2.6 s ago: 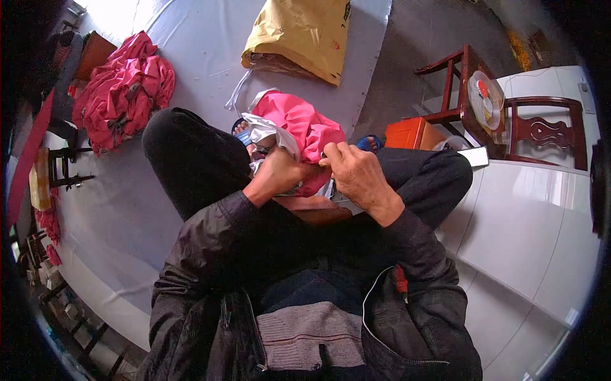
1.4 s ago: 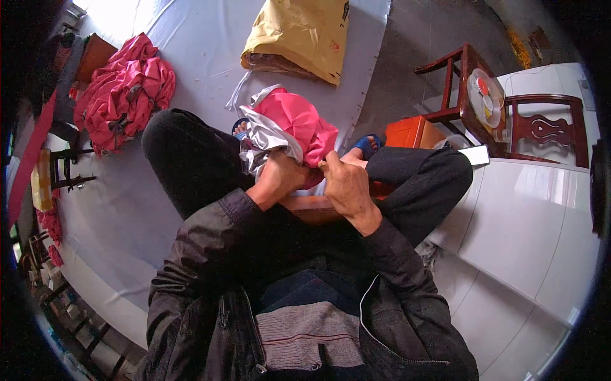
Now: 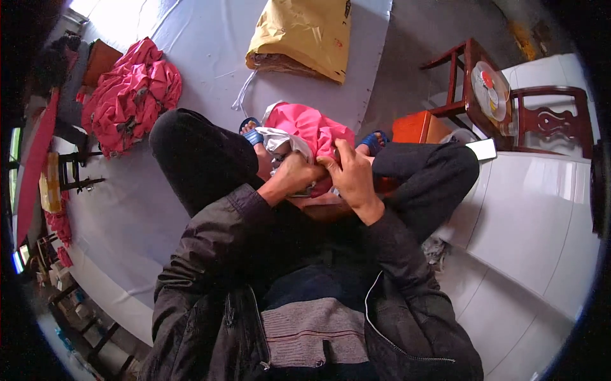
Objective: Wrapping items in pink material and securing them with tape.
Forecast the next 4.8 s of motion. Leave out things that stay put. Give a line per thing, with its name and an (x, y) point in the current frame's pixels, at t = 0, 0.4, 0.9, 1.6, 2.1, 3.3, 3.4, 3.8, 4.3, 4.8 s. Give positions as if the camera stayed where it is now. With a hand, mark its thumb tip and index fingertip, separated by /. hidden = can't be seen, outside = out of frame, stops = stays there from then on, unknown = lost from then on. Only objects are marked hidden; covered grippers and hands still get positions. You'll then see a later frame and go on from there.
pink and silver umbrella canopy: (305, 135) (315, 138) (332, 145) (331, 143) (330, 128) (335, 159) (333, 158) (328, 160) (331, 144) (350, 155)
left hand: (318, 169)/(317, 166) (320, 164)/(319, 161) (301, 155)/(301, 141) (252, 131)/(253, 117) (242, 122)/(244, 110) (297, 150)/(294, 142) (294, 144)/(288, 136) (303, 124)/(298, 126) (255, 119)/(258, 121) (307, 149)/(305, 140)
right hand: (321, 155)/(334, 145) (326, 156)/(338, 145) (343, 151)/(355, 145) (375, 144)/(384, 144) (397, 140)/(402, 139) (385, 151)/(389, 143) (384, 152)/(387, 144) (373, 158)/(374, 149) (409, 145)/(412, 137) (406, 149)/(410, 137)

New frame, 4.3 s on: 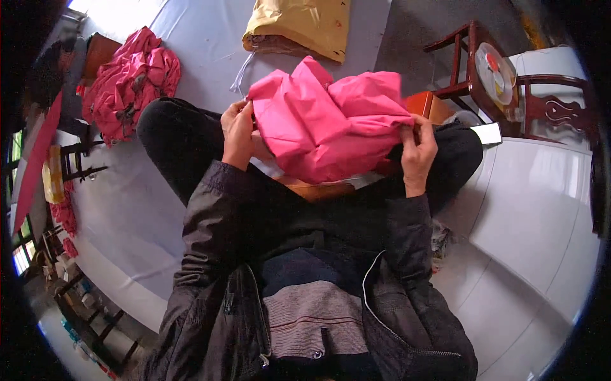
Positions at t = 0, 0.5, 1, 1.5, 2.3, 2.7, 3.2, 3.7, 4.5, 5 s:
pink and silver umbrella canopy: (325, 122) (344, 133) (352, 125) (341, 120) (313, 118) (322, 127) (296, 117) (300, 123) (298, 113) (99, 53)
left hand: (249, 99)/(252, 101) (299, 127)/(298, 118) (293, 104)/(289, 99) (261, 107)/(268, 115) (339, 152)/(326, 106) (318, 129)/(315, 108) (304, 124)/(301, 105) (306, 125)/(307, 111) (300, 112)/(295, 99) (120, 47)/(96, 55)
right hand: (407, 124)/(410, 116) (403, 127)/(407, 115) (417, 136)/(421, 120) (429, 126)/(435, 115) (372, 121)/(377, 104) (366, 113)/(373, 93) (315, 154)/(318, 124) (313, 161)/(315, 142) (325, 150)/(321, 139) (331, 146)/(324, 141)

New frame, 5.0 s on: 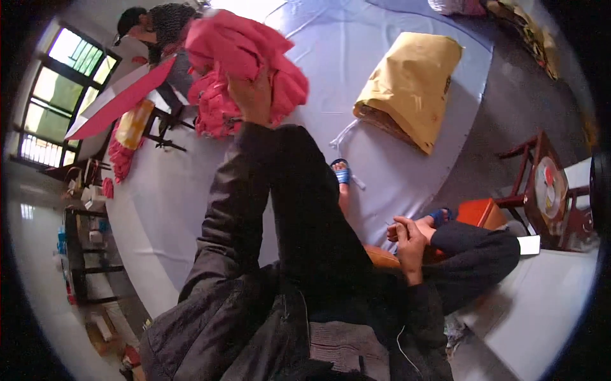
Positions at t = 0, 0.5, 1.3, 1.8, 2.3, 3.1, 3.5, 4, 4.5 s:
pink and silver umbrella canopy: (243, 55) (263, 214) hidden hidden hidden hidden hidden hidden hidden
left hand: (265, 62)/(239, 55) (286, 199)/(284, 194) (312, 106)/(313, 100) (357, 110)/(360, 107) (348, 113)/(352, 110) (323, 145)/(330, 139) (367, 102)/(371, 99) (371, 100)/(376, 97) (373, 101)/(380, 98)
right hand: (399, 223)/(395, 218) (385, 235)/(382, 229) (385, 237)/(382, 232) (385, 200)/(387, 190) (385, 151)/(390, 137) (433, 87)/(428, 91) (416, 90)/(420, 94) (426, 89)/(427, 88) (421, 95)/(423, 92)

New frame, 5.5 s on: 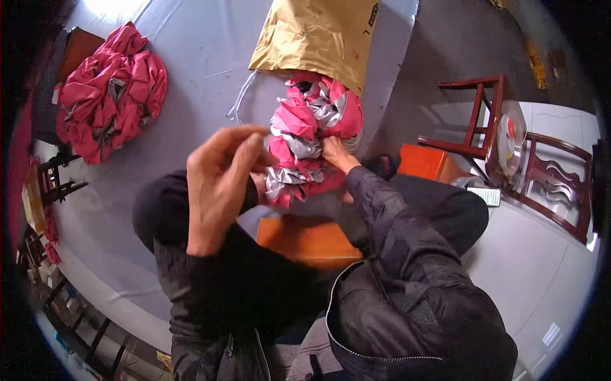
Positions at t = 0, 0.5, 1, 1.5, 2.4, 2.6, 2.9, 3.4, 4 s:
bundle of pink and silver canopies: (313, 135) (327, 152) (340, 178) stops
left hand: (261, 136)/(270, 134) (274, 115)/(281, 111) (281, 130)/(288, 127) (315, 185)/(312, 177) (289, 170)/(285, 169) (292, 169)/(288, 169) (291, 164)/(289, 164) (288, 164)/(286, 164) (286, 161)/(283, 161)
right hand: (327, 150)/(325, 142) (353, 153)/(348, 143) (335, 201)/(332, 192) (322, 201)/(318, 196) stops

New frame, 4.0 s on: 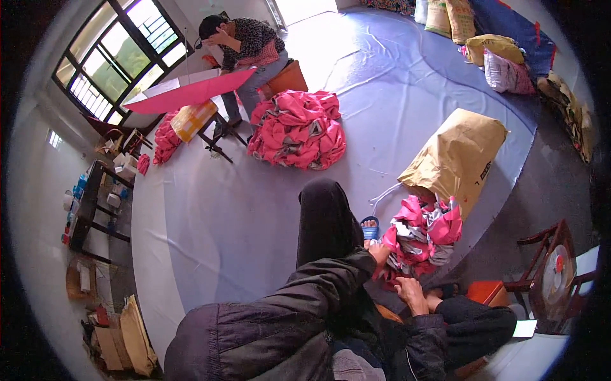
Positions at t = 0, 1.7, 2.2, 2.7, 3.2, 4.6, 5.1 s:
pink and silver umbrella canopy: hidden (401, 245) (407, 240) (415, 238) (417, 256) (425, 265) (424, 262)
left hand: (384, 253)/(382, 254) (409, 217)/(415, 212) (404, 203)/(409, 202) (413, 208)/(419, 203) (412, 208)/(415, 210) (422, 238)/(421, 243) (418, 231)/(419, 233)
right hand: (394, 286)/(396, 278) (421, 266)/(421, 260) (420, 271)/(422, 267) (404, 262)/(411, 256) (442, 259)/(442, 250) (451, 264)/(439, 257) (447, 266)/(439, 257)

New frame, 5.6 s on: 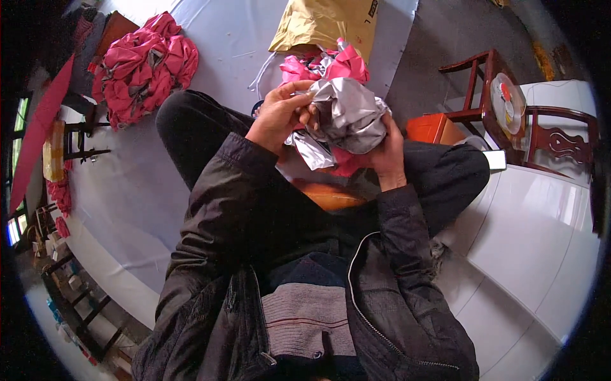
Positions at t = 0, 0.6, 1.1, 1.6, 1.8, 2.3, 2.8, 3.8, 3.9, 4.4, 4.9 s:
pink and silver umbrella canopy: (344, 122) (331, 125) (344, 125) (347, 127) (348, 129) (346, 121) (351, 129) (333, 130) (332, 131) (338, 129) (342, 139)
left hand: (312, 93)/(316, 87) (320, 97)/(324, 90) (321, 105)/(325, 95) (333, 126)/(330, 113) (328, 117)/(328, 110) (318, 106)/(321, 104) (340, 143)/(344, 135) (345, 129)/(348, 141) (342, 128)/(345, 142) (336, 126)/(338, 130) (330, 118)/(339, 120)
right hand: (388, 116)/(371, 102) (325, 133)/(327, 116) (369, 116)/(354, 111) (372, 118)/(355, 113) (372, 120)/(354, 115) (378, 128)/(363, 116) (376, 120)/(366, 118) (354, 130)/(359, 123) (346, 133)/(353, 123) (321, 161)/(322, 144) (359, 137)/(359, 125)

